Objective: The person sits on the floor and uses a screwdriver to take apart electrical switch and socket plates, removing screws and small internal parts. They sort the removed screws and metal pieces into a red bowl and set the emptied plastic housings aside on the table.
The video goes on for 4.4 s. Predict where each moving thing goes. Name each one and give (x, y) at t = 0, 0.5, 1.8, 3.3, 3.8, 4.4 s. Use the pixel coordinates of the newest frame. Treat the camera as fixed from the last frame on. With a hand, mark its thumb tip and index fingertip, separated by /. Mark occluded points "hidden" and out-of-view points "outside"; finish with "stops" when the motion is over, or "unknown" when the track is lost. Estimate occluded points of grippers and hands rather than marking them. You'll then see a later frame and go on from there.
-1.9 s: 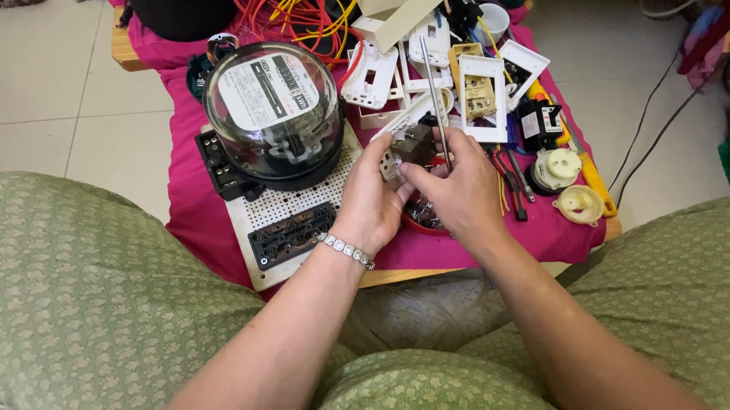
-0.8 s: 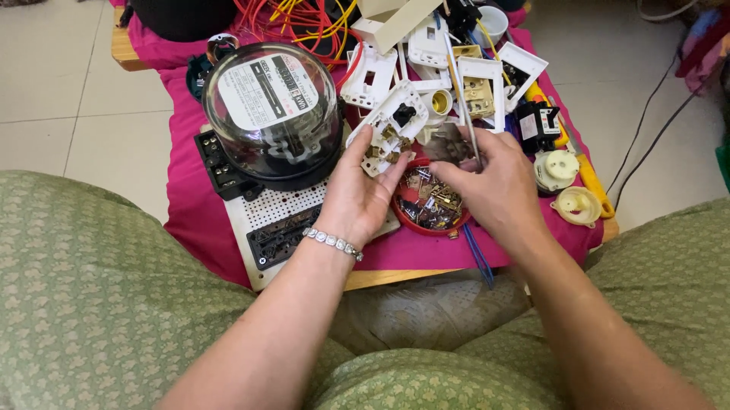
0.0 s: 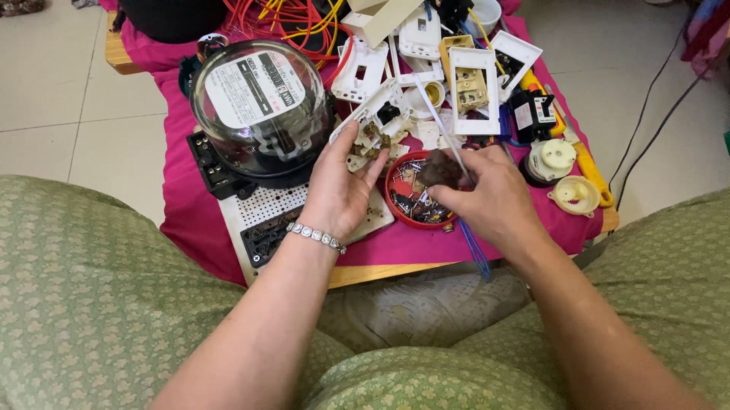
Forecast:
red-handled screwdriver: (460, 162) hidden (437, 141) (456, 111) (419, 112) (468, 116)
gray translucent socket housing: (440, 170) (430, 176) (424, 173) (427, 133) (424, 135) (420, 136)
brass socket contact: (380, 137) (378, 137) (373, 135) (379, 122) (383, 117) (428, 121)
brass socket contact: (363, 149) (365, 151) (363, 153) (365, 146) (376, 159) (372, 161)
left hand: (353, 117)/(350, 126) (353, 118)/(352, 126) (355, 119)/(351, 127) (349, 117)/(359, 129) (352, 115)/(368, 125) (342, 123)/(361, 131)
right hand: (435, 199)/(449, 157) (420, 199)/(424, 153) (429, 143)/(432, 171) (444, 120)/(453, 119) (392, 134)/(399, 122) (445, 132)/(452, 129)

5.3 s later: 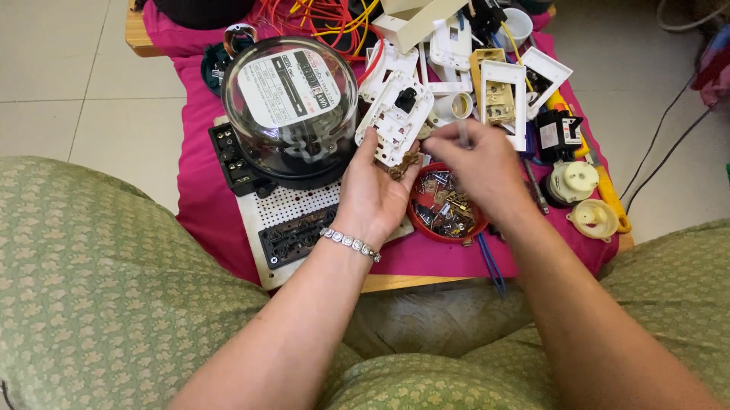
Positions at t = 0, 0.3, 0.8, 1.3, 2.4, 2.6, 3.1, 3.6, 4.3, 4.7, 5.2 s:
red-handled screwdriver: (464, 137) (434, 156) (491, 118) (489, 125) (517, 103) (519, 114) (460, 121) (453, 129) (469, 117) (458, 126) (448, 133)
white rounded socket plate: (395, 117) (395, 119) (393, 121) (397, 121) (475, 56) stops
gray translucent socket housing: (441, 143) (441, 143) (441, 143) (441, 143) (441, 143) (441, 143) (439, 138) (442, 132) (437, 137) (428, 150) (416, 141)
brass socket contact: (401, 166) (398, 173) (447, 133) (452, 137) (440, 126) (440, 126) (440, 126) hidden hidden (442, 122) (429, 129)
left hand: (369, 124)/(388, 127) (369, 125)/(387, 127) (369, 124)/(374, 128) (371, 126)/(377, 130) (385, 119)/(399, 120) (393, 130)/(401, 124) (395, 137)/(402, 127) (397, 137)/(404, 128) (419, 117)/(406, 111) (420, 142)/(411, 125) (397, 134)/(403, 121)
right hand: (431, 146)/(432, 139) (408, 172)/(406, 151) (457, 132)/(470, 127) (458, 130)/(469, 128) (500, 83)/(503, 85) (492, 117)/(495, 111) (435, 141)/(455, 127) (442, 138)/(444, 128) (447, 120)/(450, 116) (443, 135)/(444, 127) (431, 143)/(432, 120)

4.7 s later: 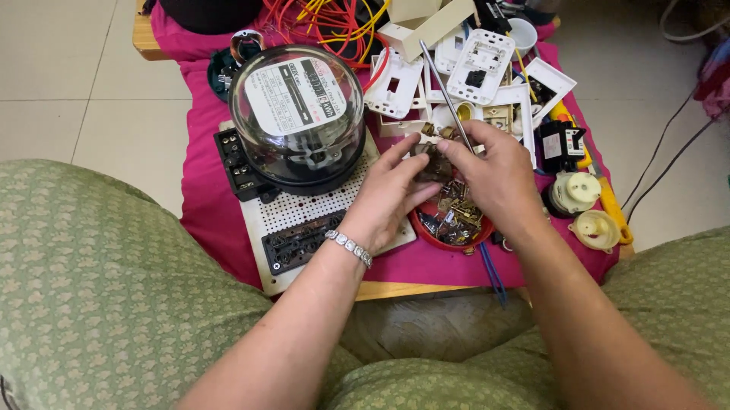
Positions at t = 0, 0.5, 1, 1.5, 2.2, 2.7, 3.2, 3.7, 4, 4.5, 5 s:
red-handled screwdriver: (464, 137) (455, 144) (476, 138) (530, 219) (625, 197) (579, 194) (557, 169) (578, 142) (613, 146) (643, 140) (626, 140)
gray translucent socket housing: (433, 159) (422, 151) (421, 149) (485, 166) (572, 182) (535, 183) (510, 157) (528, 130) (568, 134) (598, 116) (583, 116)
white rectangular cover frame: (505, 120) (505, 120) (505, 120) (505, 120) (505, 120) (505, 120) (505, 120) (505, 120) (530, 120) (551, 126) (502, 45)
brass socket contact: (429, 129) (423, 131) (406, 140) hidden hidden hidden hidden hidden hidden hidden hidden
brass socket contact: (448, 132) (435, 139) (424, 134) hidden hidden hidden hidden hidden hidden hidden hidden
left hand: (426, 152)/(416, 133) (403, 143)/(409, 129) (412, 145)/(409, 125) (458, 170)/(448, 140) (420, 166)/(424, 145) (415, 166)/(418, 144) (406, 163)/(407, 144) (415, 155)/(416, 137) (515, 168)/(510, 150) (532, 177)/(531, 158) (472, 108)/(477, 84)
right hand: (449, 145)/(450, 137) (437, 154)/(439, 131) (458, 152)/(451, 137) (514, 171)/(509, 178) (594, 192)/(597, 189) (549, 189)/(554, 187) (528, 164)/(527, 167) (548, 138)/(549, 140) (587, 139)/(584, 143) (619, 124)/(612, 132) (600, 126)/(595, 134)

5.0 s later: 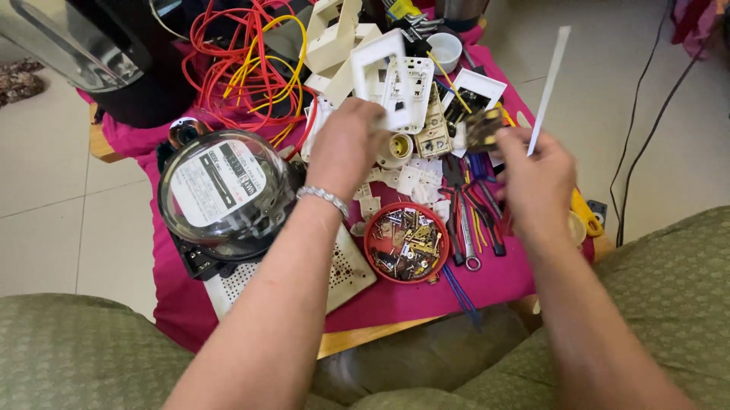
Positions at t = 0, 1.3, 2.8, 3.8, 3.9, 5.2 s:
red-handled screwdriver: (534, 141) (473, 101) (365, 203) (266, 217) (265, 216) (193, 261)
gray translucent socket housing: (482, 129) (412, 177) stops
white rectangular cover frame: (383, 81) (356, 137) (332, 186) stops
left hand: (383, 140)/(382, 116) (368, 184)/(378, 156) (243, 303)/(247, 273) (253, 290)/(269, 266) (252, 290)/(269, 266) (261, 279)/(267, 263)
right hand: (504, 134)/(506, 140) (454, 114)/(455, 113) (380, 201)/(344, 181) (255, 222)/(269, 229) (253, 222)/(269, 228) (119, 215)/(131, 191)

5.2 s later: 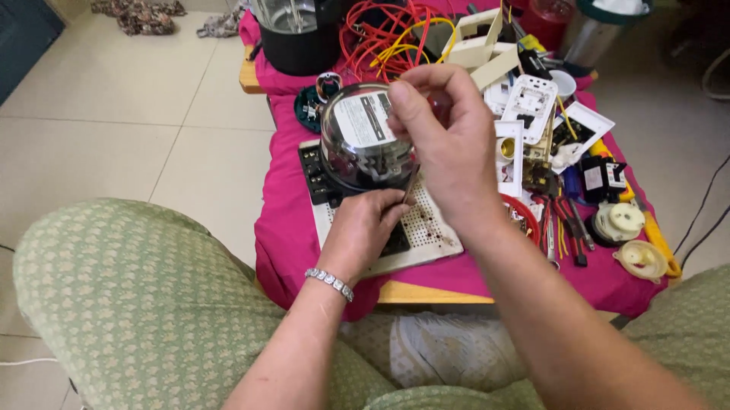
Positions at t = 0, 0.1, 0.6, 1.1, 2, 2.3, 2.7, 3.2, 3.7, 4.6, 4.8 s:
red-handled screwdriver: (421, 154) (415, 164) (405, 164) (389, 153) (394, 122) (388, 144) (399, 127) (385, 131) (397, 133) (413, 135) (440, 124)
left hand: (403, 211)/(407, 202) (403, 212)/(406, 202) (402, 209)/(405, 204) (394, 214)/(393, 206) (385, 227)/(383, 220) (398, 219)/(393, 213) (386, 229)/(383, 226) (392, 223)/(386, 219) (386, 227)/(386, 223) (401, 239)/(383, 208) (403, 249)/(389, 216)
right hand: (397, 95)/(402, 84) (401, 82)/(399, 92) (413, 46)/(398, 122) (360, 68)/(361, 122) (361, 96)/(371, 107) (350, 111)/(363, 157) (368, 98)/(365, 95) (337, 130)/(386, 162) (370, 80)/(360, 126) (394, 97)/(385, 98) (441, 65)/(432, 74)

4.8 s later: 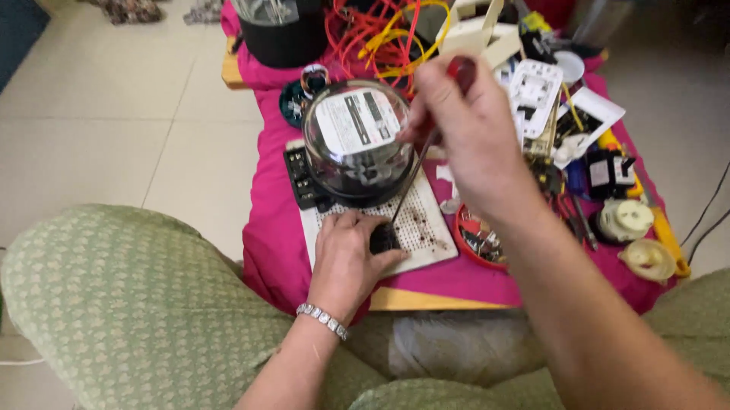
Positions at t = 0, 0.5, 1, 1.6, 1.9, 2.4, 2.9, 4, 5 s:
red-handled screwdriver: (431, 137) (427, 149) (422, 150) (405, 157) (402, 167) (397, 159) (388, 143) hidden hidden
left hand: (400, 258)/(384, 222) (406, 255)/(386, 220) (406, 255)/(386, 221) (406, 254)/(388, 221) (406, 254)/(387, 219) (396, 221)/(396, 204) (385, 234)/(386, 223) (379, 238)/(376, 236) (385, 231)/(386, 220)
right hand: (428, 71)/(419, 79) (421, 90)/(416, 95) (412, 91)/(410, 101) (378, 127)/(379, 117) (362, 155)/(377, 174) (352, 136)/(382, 170) (353, 110)/(351, 123) (275, 189)/(307, 239) (375, 94)/(370, 124)

